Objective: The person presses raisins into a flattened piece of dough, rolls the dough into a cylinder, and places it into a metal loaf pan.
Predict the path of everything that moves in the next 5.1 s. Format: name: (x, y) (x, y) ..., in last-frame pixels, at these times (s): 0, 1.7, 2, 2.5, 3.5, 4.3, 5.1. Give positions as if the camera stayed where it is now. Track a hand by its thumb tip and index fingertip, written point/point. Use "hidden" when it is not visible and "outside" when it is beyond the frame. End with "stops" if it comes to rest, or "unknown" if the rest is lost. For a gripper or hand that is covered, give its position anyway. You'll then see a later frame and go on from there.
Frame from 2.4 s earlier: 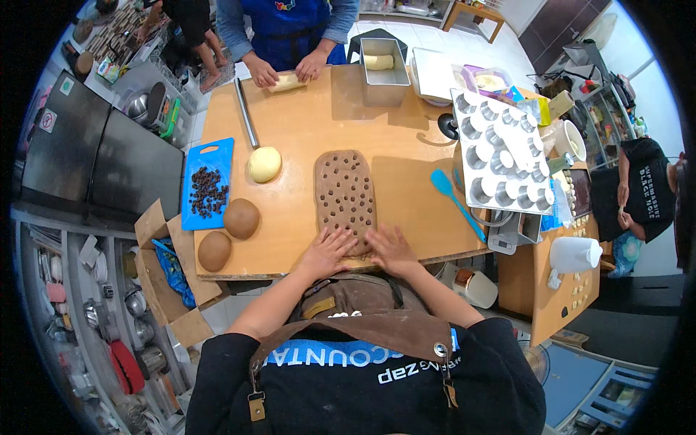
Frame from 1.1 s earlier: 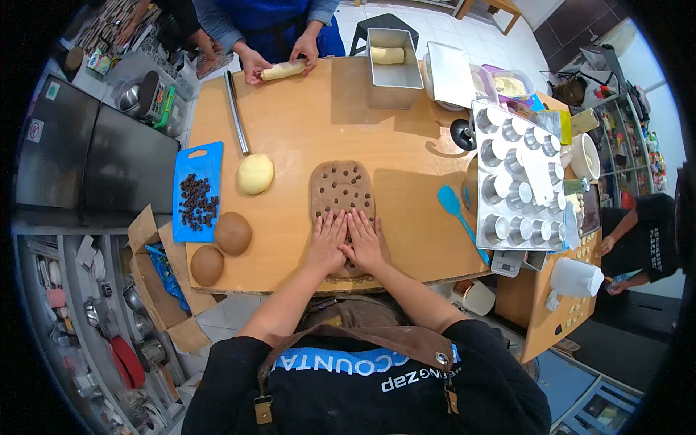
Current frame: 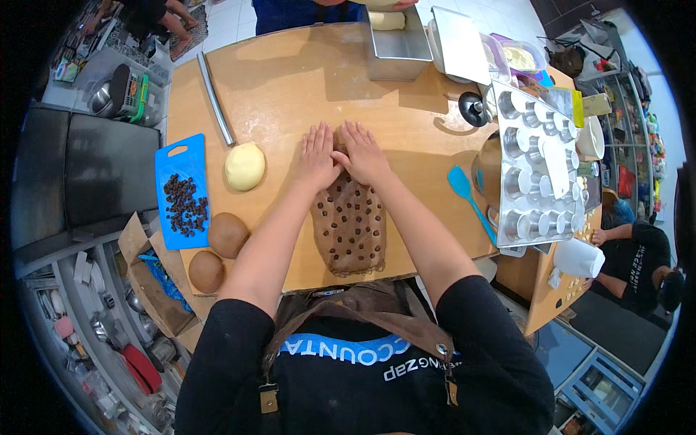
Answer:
brown dough with raisins: (348, 203) (350, 225) (352, 224) (352, 229) (355, 233) (353, 235) (355, 245)
left hand: (338, 160)/(328, 127) (338, 193)/(339, 177) (339, 188)/(339, 178) (341, 203)/(341, 189) (340, 225)/(327, 198) (342, 221)/(336, 214) (331, 260)/(334, 241)
right hand: (335, 151)/(345, 124) (358, 203)/(359, 177) (354, 189)/(353, 169) (358, 200)/(354, 183) (375, 221)/(383, 196) (357, 232)/(360, 208) (378, 254)/(372, 232)

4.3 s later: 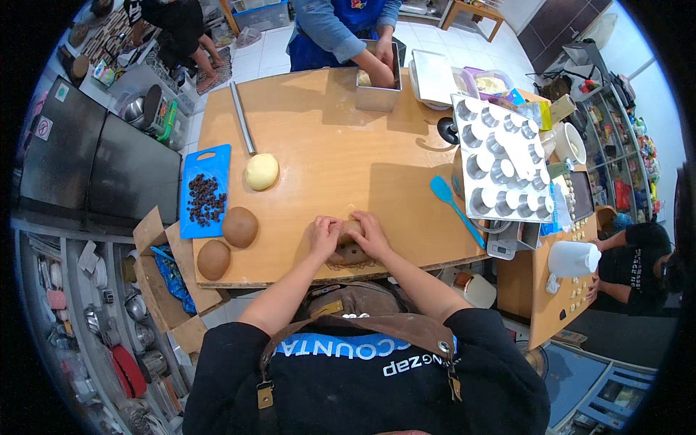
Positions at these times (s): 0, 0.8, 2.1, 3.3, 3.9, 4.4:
brown dough with raisins: (348, 238) (349, 245) (348, 253) (350, 267) (352, 255) (356, 250)
left hand: (339, 225)/(334, 221) (327, 257)/(330, 238) (351, 264)/(341, 241) (336, 277)/(343, 255) (341, 264)/(346, 242) (349, 241)/(346, 237)
right hand: (352, 235)/(355, 213) (371, 255)/(364, 233) (353, 265)/(352, 239) (362, 281)/(349, 251) (368, 267)/(356, 241) (366, 245)/(365, 235)

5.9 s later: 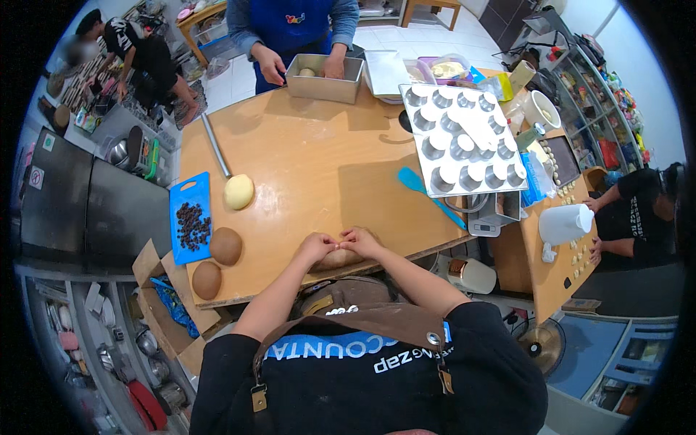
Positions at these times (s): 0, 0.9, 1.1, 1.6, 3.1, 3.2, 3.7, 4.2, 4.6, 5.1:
brown dough with raisins: (340, 256) (334, 257) (334, 255) (328, 258) (324, 260) (324, 259) (339, 256) (336, 252) (334, 245) (333, 247)
left hand: (338, 247)/(335, 245) (325, 247)/(322, 248) (324, 246)/(321, 247) (316, 249)/(314, 248) (306, 253)/(304, 253) (311, 254)/(308, 253) (330, 264)/(323, 242) (330, 269)/(325, 239) (327, 264)/(320, 232) (312, 250)/(297, 238)
right hand: (339, 242)/(341, 243) (331, 246)/(334, 245) (331, 246)/(337, 246) (323, 248)/(324, 247) (312, 253)/(314, 251) (313, 247)/(315, 245) (348, 261)/(346, 234) (348, 266)/(342, 236) (350, 256)/(344, 222) (358, 241)/(369, 219)

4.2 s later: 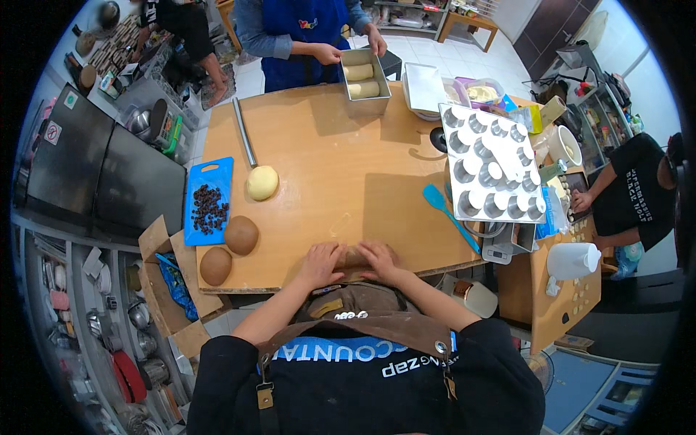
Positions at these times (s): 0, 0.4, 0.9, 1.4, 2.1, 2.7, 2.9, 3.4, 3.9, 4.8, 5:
brown dough with raisins: (351, 258) (350, 250) (348, 252) (350, 248) (347, 246) (348, 246) (349, 244) (348, 243) (350, 246) (351, 253) (351, 259)
left hand: (342, 274)/(342, 243) (340, 267)/(338, 235) (327, 252)/(313, 238) (326, 241)/(328, 242) (321, 241)/(322, 241) (329, 245)/(327, 243) (333, 251)/(322, 244) (341, 260)/(341, 227) (345, 263)/(345, 235) (345, 243)/(341, 234) (343, 251)/(342, 246)
right hand: (361, 273)/(360, 243) (364, 263)/(363, 229) (374, 249)/(388, 229) (371, 242)/(372, 236) (359, 252)/(381, 230) (360, 254)/(372, 234) (361, 258)/(374, 233) (356, 257)/(353, 224) (356, 261)/(349, 227) (360, 252)/(364, 229) (364, 256)/(362, 241)

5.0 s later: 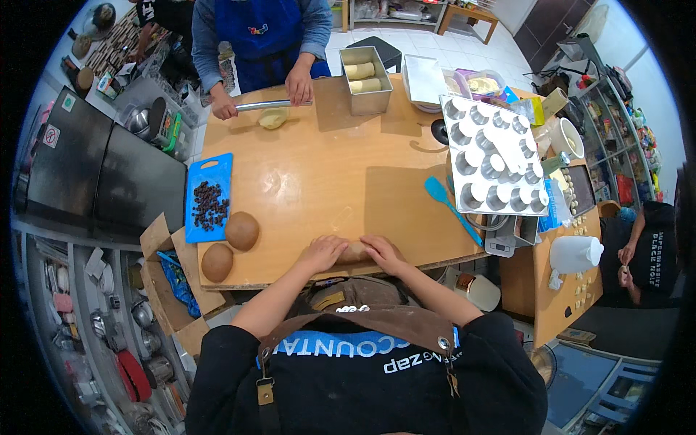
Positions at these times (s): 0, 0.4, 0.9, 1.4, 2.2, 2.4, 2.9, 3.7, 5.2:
left hand: (344, 245)/(343, 240) (358, 238)/(353, 239) (357, 237)/(351, 238) (346, 238)/(341, 241) (348, 243)/(344, 241) (350, 240)/(347, 241) (351, 243)/(346, 244) (331, 242)/(329, 244) (341, 266)/(341, 240)
right hand: (366, 249)/(364, 235) (370, 239)/(372, 241) (369, 240)/(371, 239) (360, 235)/(366, 238) (356, 238)/(359, 240) (356, 237)/(360, 238) (360, 233)/(362, 236) (374, 240)/(373, 236) (368, 262)/(361, 239)

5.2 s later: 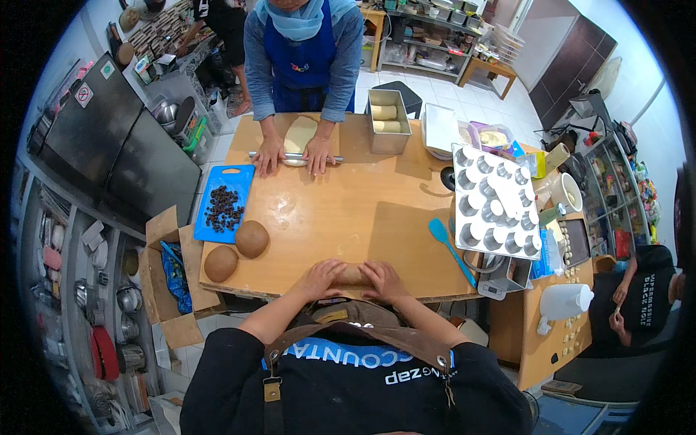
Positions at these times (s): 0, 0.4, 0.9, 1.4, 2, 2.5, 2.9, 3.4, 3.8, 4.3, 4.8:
brown dough with raisins: (351, 275) (352, 265) (352, 264) (353, 260) (353, 261) (353, 259) (352, 262) (356, 257) (357, 258) (354, 257) (378, 263)
left hand: (340, 289)/(343, 265) (342, 281)/(341, 250) (335, 262)/(324, 249) (342, 255)/(340, 255) (341, 261)/(338, 262) (342, 259)/(343, 256) (339, 279)/(349, 247) (341, 271)/(347, 237) (337, 267)/(345, 237) (341, 266)/(347, 243) (353, 265)/(367, 239)
right hand: (366, 290)/(363, 266) (365, 280)/(370, 249) (376, 262)/(387, 252) (362, 266)/(373, 251) (370, 267)/(369, 261) (363, 270)/(367, 254) (364, 280)/(363, 250) (366, 271)/(363, 234) (369, 273)/(372, 236) (362, 270)/(360, 247) (388, 280)/(405, 245)

